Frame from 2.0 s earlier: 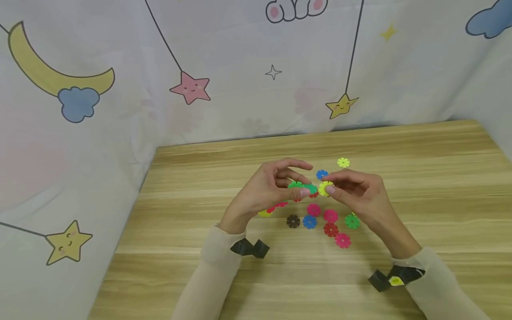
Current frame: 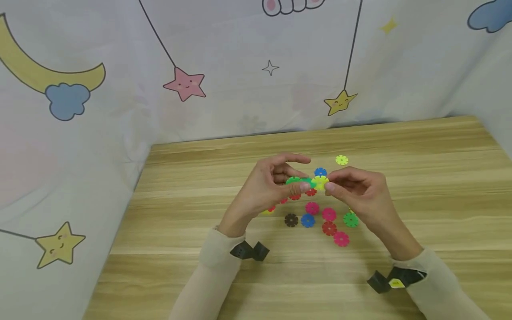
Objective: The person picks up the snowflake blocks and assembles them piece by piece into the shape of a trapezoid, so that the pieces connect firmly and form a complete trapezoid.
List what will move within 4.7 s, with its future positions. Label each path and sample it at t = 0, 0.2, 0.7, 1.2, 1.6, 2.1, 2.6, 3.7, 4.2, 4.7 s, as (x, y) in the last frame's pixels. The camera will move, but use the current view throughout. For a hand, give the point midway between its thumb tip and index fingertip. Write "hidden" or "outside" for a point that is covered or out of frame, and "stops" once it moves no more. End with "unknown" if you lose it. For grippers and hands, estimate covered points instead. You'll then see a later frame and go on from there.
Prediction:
multicolored snowflake block chain: (294, 182) (295, 186) (288, 204) (286, 197) stops
yellow snowflake block: (320, 183) (321, 183) (316, 187) (309, 183) stops
yellow snowflake block: (342, 160) (342, 160) (342, 160) (342, 160) (342, 160) (342, 160) (342, 163) (332, 169) (325, 176) (321, 179)
right hand: (321, 183) (322, 184) (317, 187) (327, 175) (348, 154) (339, 153) (334, 160) (325, 167) (319, 176) (318, 178)

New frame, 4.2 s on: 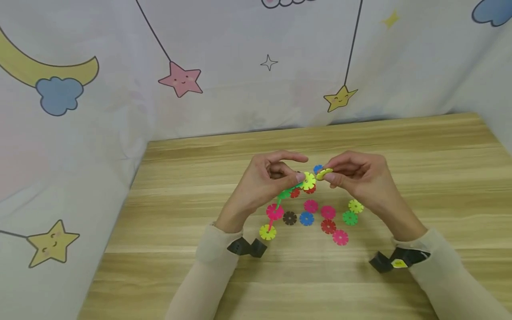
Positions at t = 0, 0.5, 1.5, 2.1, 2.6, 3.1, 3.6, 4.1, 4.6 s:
multicolored snowflake block chain: (284, 194) (284, 195) (284, 192) (279, 202) (270, 197) (271, 197) (271, 198) stops
yellow snowflake block: (308, 180) (308, 181) (306, 176) (297, 183) (289, 179) (289, 179) (290, 180) stops
yellow snowflake block: (324, 173) (320, 176) (320, 170) (312, 178) (302, 174) (302, 175) (304, 175) (307, 177) (307, 177)
right hand: (318, 174) (317, 176) (313, 170) (308, 178) (317, 167) (341, 177) (347, 202) (351, 200) (342, 199)

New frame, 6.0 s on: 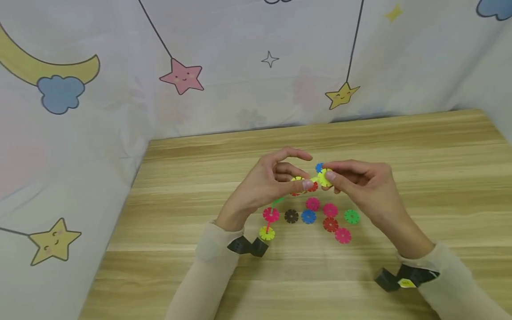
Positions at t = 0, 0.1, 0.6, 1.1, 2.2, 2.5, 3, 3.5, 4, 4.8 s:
multicolored snowflake block chain: (278, 201) (278, 201) (270, 210) (269, 211) (276, 212) (283, 207) (282, 214) (280, 220) (277, 230) (282, 232)
yellow snowflake block: (298, 184) (298, 185) (297, 183) (296, 184) (302, 188) (304, 189) (301, 202) (297, 203) (290, 209) (294, 210)
yellow snowflake block: (314, 180) (314, 180) (311, 183) (311, 186) (316, 186) (314, 190) (311, 196) (307, 194) (297, 198) (300, 199)
yellow snowflake block: (325, 178) (324, 178) (321, 182) (320, 185) (326, 182) (327, 181) (320, 188) (316, 185) (304, 188) (307, 188)
left hand: (306, 172) (306, 173) (307, 174) (307, 176) (313, 177) (313, 176) (315, 176) (311, 173) (297, 181) (300, 182)
right hand: (320, 172) (319, 174) (317, 177) (315, 180) (321, 178) (327, 177) (323, 180) (336, 181) (344, 209) (344, 215)

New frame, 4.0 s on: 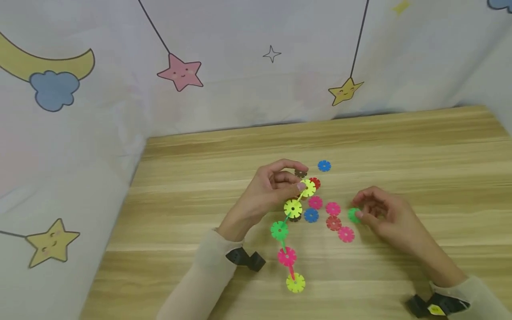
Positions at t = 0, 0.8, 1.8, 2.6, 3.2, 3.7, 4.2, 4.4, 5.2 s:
multicolored snowflake block chain: (279, 230) (285, 232) (293, 237) (298, 240) (288, 241) (283, 241) (286, 243) (286, 242) (294, 256)
yellow snowflake block: (293, 209) (297, 210) (302, 212) (304, 214) (301, 218) (299, 220) (303, 222) (302, 220) (303, 231)
yellow snowflake block: (300, 197) (303, 199) (307, 200) (308, 201) (308, 207) (308, 210) (312, 210) (310, 209) (307, 219)
yellow snowflake block: (307, 188) (310, 188) (311, 188) (312, 190) (315, 196) (318, 202) (321, 203) (319, 201) (314, 213)
green snowflake block: (354, 215) (356, 218) (345, 206) (334, 200) (337, 195) (334, 200) (330, 200) stops
left hand: (300, 180) (303, 181) (307, 184) (306, 186) (311, 190) (314, 195) (316, 195) (315, 194) (322, 196)
right hand: (348, 208) (347, 214) (337, 209) (325, 202) (329, 197) (327, 204) (324, 200) (323, 198) (325, 205)

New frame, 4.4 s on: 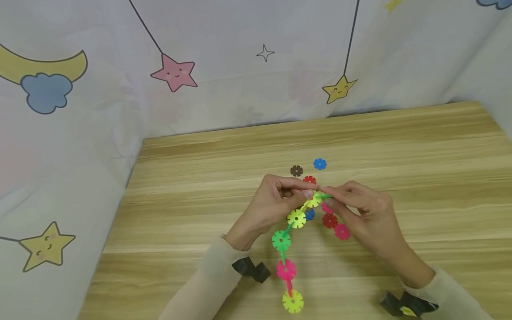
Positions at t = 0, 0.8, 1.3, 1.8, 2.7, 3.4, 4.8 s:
multicolored snowflake block chain: (281, 240) (289, 254) (278, 248) (279, 250) stops
yellow snowflake block: (297, 219) (298, 229) (289, 224) (291, 226) (290, 225) (290, 227) (291, 231)
yellow snowflake block: (305, 207) (302, 217) (295, 212) (297, 214) (295, 214) (295, 215) (297, 220)
yellow snowflake block: (314, 199) (309, 211) (300, 204) (301, 206) (300, 204) (300, 206) (302, 210)
pink snowflake block: (326, 207) (326, 207) (326, 207) (332, 206) (336, 197) (334, 196) (330, 204)
right hand: (317, 196) (319, 203) (324, 197) (325, 204) (327, 196) (328, 196) (324, 201)

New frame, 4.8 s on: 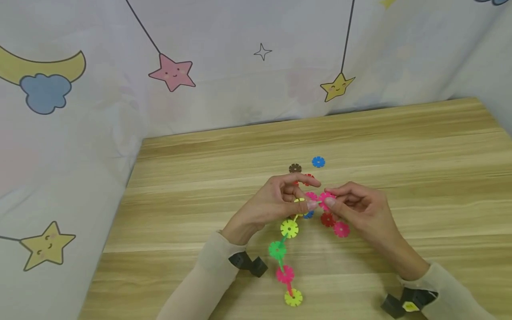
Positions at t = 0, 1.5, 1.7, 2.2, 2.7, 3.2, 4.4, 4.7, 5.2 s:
multicolored snowflake block chain: (277, 250) (283, 247) (286, 252) (274, 252) (273, 251) (266, 244) (265, 246) (270, 251) (269, 255)
yellow snowflake block: (289, 228) (291, 228) (291, 232) (281, 231) (278, 228) (271, 219) (274, 217) (277, 223) (276, 225)
yellow snowflake block: (295, 218) (294, 219) (293, 222) (285, 220) (282, 217) (274, 206) (279, 202) (282, 208) (282, 210)
yellow snowflake block: (300, 207) (299, 213) (298, 215) (290, 210) (285, 207) (278, 195) (284, 189) (289, 195) (288, 198)
green snowflake block: hidden hidden hidden (302, 203) (296, 198) (289, 185) (299, 180) (303, 186) (302, 189)
pink snowflake block: (326, 201) (323, 198) (321, 200) (313, 196) (308, 191) (301, 179) (315, 175) (320, 181) (318, 184)
red snowflake block: (328, 220) (328, 220) (328, 220) (328, 220) (328, 219) (332, 194) (331, 166) (333, 170) (331, 176)
left hand: (311, 195) (314, 194) (313, 198) (306, 192) (302, 184) (293, 171) (306, 165) (311, 165) (311, 167)
right hand: (322, 198) (323, 196) (322, 197) (326, 203) (318, 213) (321, 194) (328, 165) (329, 168) (330, 172)

